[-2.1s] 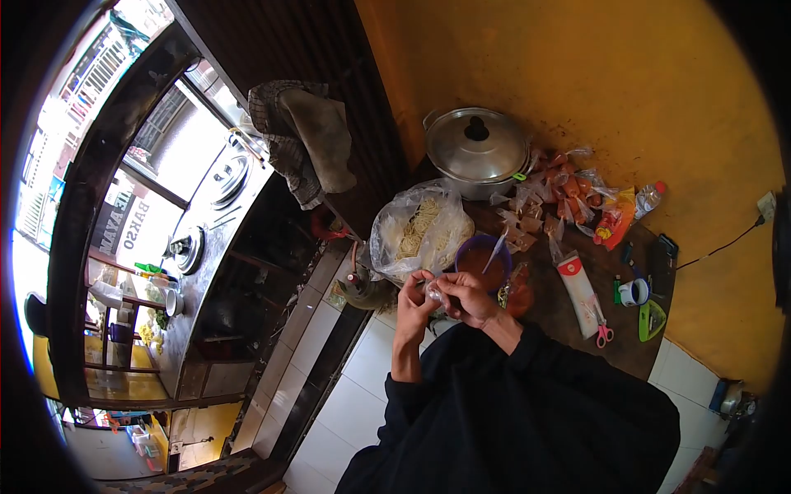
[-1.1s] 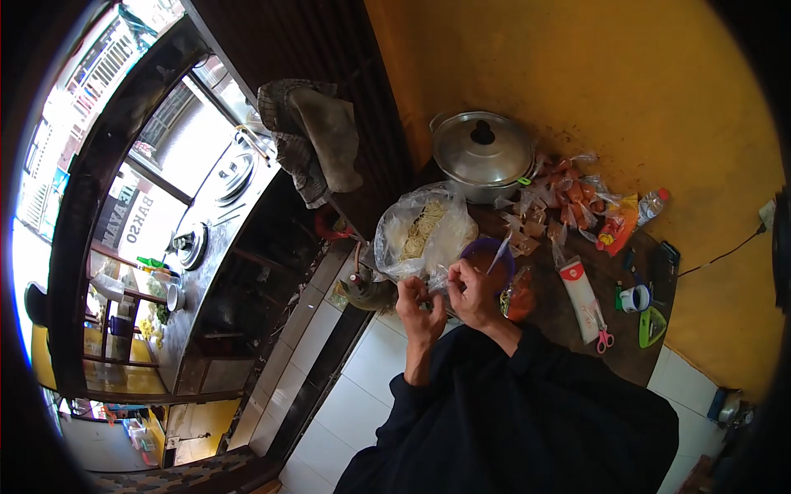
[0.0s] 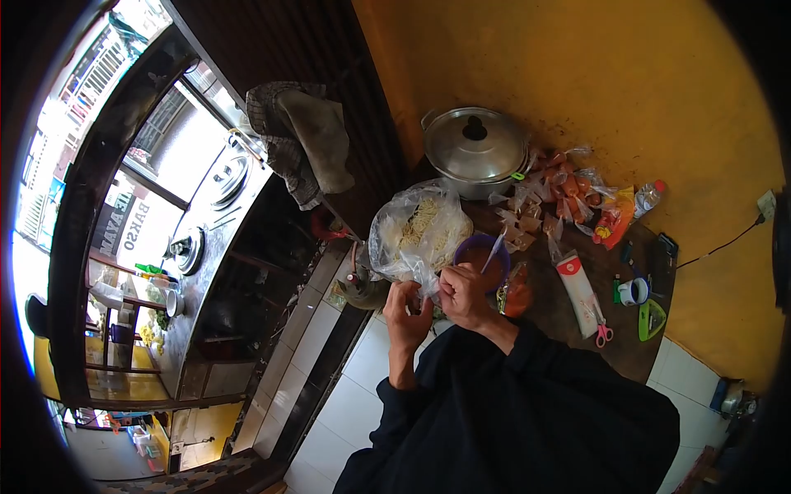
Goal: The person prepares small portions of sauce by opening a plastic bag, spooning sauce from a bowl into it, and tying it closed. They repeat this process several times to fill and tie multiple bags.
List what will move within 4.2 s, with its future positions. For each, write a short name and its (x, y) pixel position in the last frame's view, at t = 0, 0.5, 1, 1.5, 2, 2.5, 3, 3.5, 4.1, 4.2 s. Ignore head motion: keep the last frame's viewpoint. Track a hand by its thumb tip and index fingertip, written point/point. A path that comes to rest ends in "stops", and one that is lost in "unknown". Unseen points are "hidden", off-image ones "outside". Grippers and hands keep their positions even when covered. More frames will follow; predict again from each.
small clear plastic bag: (424, 279) (415, 276) (418, 271) (412, 278) (419, 278) (417, 277) (439, 296) stops
left hand: (425, 293)/(418, 286) (407, 289)/(399, 291) (421, 287)/(409, 285) (409, 277)/(397, 286) (425, 292)/(416, 294) (418, 286)/(412, 294) (450, 299)/(444, 277) (456, 305)/(451, 285) (457, 298)/(447, 292) (454, 299)/(444, 296)
right hand: (439, 286)/(446, 288) (429, 292)/(436, 294) (430, 291)/(439, 294) (423, 300)/(434, 301) (437, 287)/(446, 289) (431, 290)/(438, 286) (443, 292)/(456, 285) (505, 244)/(512, 227) (495, 247)/(498, 245) (504, 243)/(506, 242)

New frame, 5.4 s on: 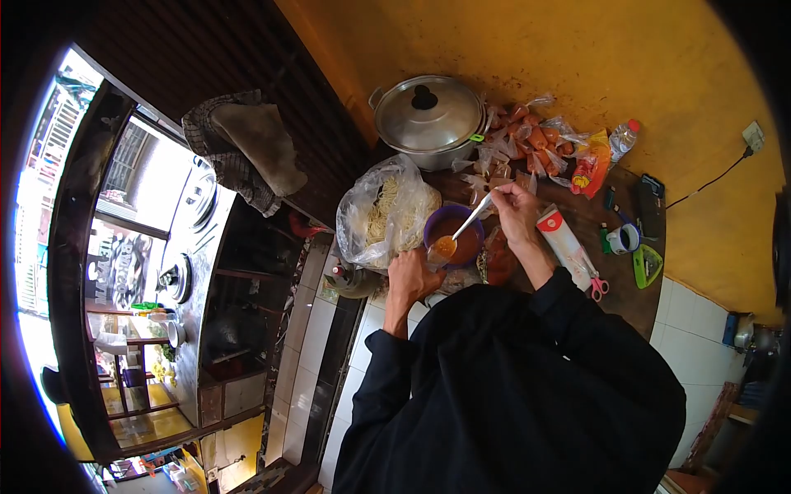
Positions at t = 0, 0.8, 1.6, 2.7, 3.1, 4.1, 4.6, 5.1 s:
metal spoon: (465, 226) (467, 235) (456, 227) (471, 217) (460, 221) (472, 225) (448, 228) (459, 229)
right hand: (491, 190)/(493, 192) (484, 217)/(488, 221) (474, 206)/(479, 209) (502, 192)/(503, 195) (483, 195)/(486, 199) (503, 203)/(505, 206) (468, 205)/(471, 208) (474, 215)/(476, 214)

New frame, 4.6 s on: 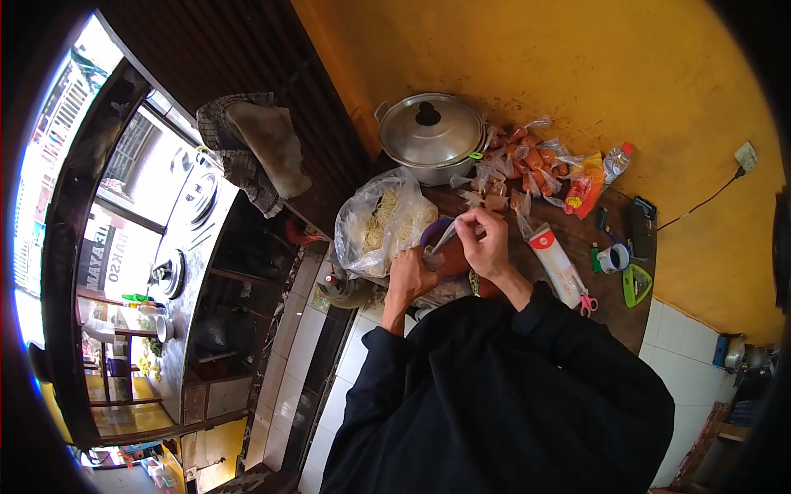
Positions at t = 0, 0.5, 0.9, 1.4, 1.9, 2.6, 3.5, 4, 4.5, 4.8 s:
small clear plastic bag: (433, 259) (419, 262) (416, 269) (425, 270) (425, 266) (421, 275) (406, 256) (410, 249) (421, 247) (424, 234)
metal spoon: (445, 237) (454, 241) (467, 238) (459, 232) (460, 235) (463, 233) (451, 243) (448, 235) stops
left hand: (438, 265)/(424, 260) (429, 267)/(415, 260) (420, 275)/(408, 267) (432, 277)/(421, 262) (429, 275)/(424, 265) (425, 284)/(418, 275) (418, 263)/(413, 256) (412, 246)/(397, 222) (418, 263)/(396, 230) (415, 253)/(411, 240)
right hand: (464, 216)/(468, 219) (470, 229)/(472, 228) (494, 212)/(493, 215) (481, 203)/(481, 206) (474, 219)/(476, 221) (491, 205)/(491, 209) (466, 222)/(465, 222) (416, 242)/(407, 248) (417, 226)/(416, 233) (422, 203)/(424, 208)

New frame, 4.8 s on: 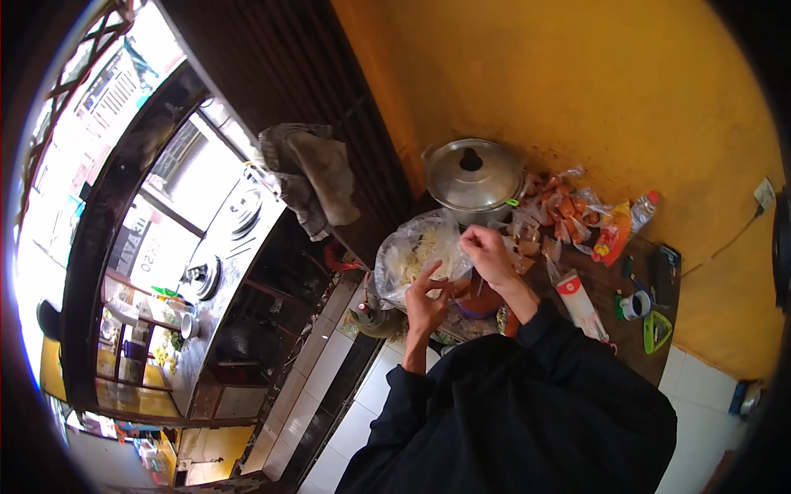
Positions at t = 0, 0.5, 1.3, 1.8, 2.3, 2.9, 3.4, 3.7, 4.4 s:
small clear plastic bag: (460, 272) (471, 278) (462, 276) (458, 266) (431, 297) (403, 294) (439, 313) (455, 301) (480, 304)
left hand: (449, 288)/(447, 277) (334, 192)/(291, 164) (390, 242)/(367, 215) (443, 280)/(455, 277) (402, 282)/(413, 280) (386, 286)/(399, 283) (429, 317)/(430, 317) (449, 314)/(449, 316) (482, 303)/(483, 298)
right hand: (460, 243)/(461, 248) (456, 255)/(456, 260) (451, 259)/(451, 260) (451, 230)/(451, 238) (443, 240)/(433, 235) (412, 290)/(410, 300) (453, 307)/(457, 306) (460, 285)/(469, 284) (484, 315)/(485, 314)

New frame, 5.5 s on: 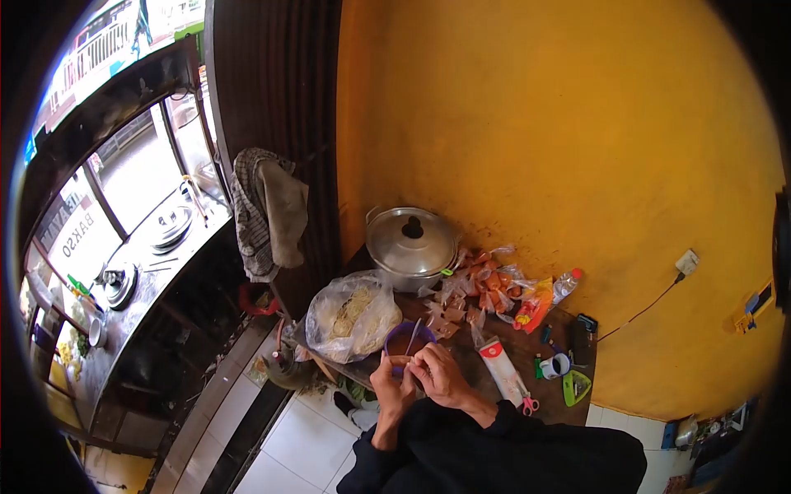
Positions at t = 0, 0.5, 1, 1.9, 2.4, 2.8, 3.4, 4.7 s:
small clear plastic bag: (400, 364) (432, 383) (454, 369) (476, 311) stops
small clear plastic bag: hidden hidden hidden hidden hidden hidden (441, 353) (388, 369)
left hand: (409, 363)/(406, 362) (440, 379)/(439, 377) (457, 377)/(456, 372) (388, 370)/(387, 358) (377, 370)/(377, 359) (374, 374)/(375, 363) (399, 372)/(399, 360) (381, 375)/(373, 369)
right hand: (412, 366)/(419, 366) (439, 359)/(441, 378) (467, 343)/(466, 360) (500, 319)/(496, 330) (503, 383)/(505, 371) (500, 371)/(500, 371) (461, 334)/(454, 346) (399, 372)/(400, 378)

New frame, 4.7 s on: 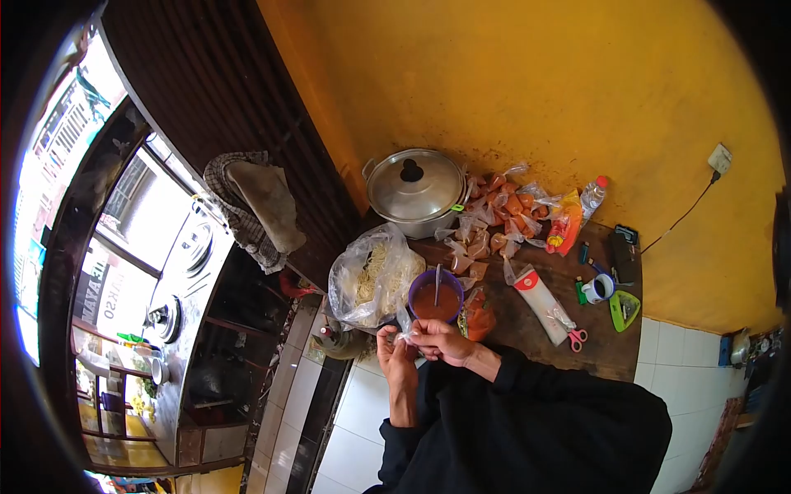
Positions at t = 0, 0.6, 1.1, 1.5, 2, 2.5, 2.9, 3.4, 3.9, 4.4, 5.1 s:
metal spoon: (436, 285) (436, 285) (436, 285) (436, 285) (436, 285) (437, 287) (446, 278) (453, 295) (452, 279) (441, 283) (452, 291)
small clear plastic bag: (407, 330) (411, 344) (400, 331) (398, 320) (410, 341) (405, 345) (403, 342) (410, 330) (410, 318) (426, 302) (405, 320)
left hand: (403, 336)/(393, 332) (413, 352)/(406, 330) (399, 342)/(397, 337) (397, 335)/(376, 321) (422, 347)/(406, 324) (416, 343)/(403, 337) (418, 342)/(404, 343) (417, 333)/(403, 331) (410, 326)/(400, 322) (426, 311)/(415, 311) (403, 329)/(396, 325)
right hand: (416, 331)/(419, 337) (414, 329)/(414, 346) (411, 338)/(416, 329) (419, 339)/(417, 336) (419, 340)/(430, 336) (438, 274)/(440, 261) (457, 270)/(455, 265) (475, 274)/(474, 275) (473, 255)/(471, 255) (456, 264)/(455, 265) (469, 270)/(467, 271)

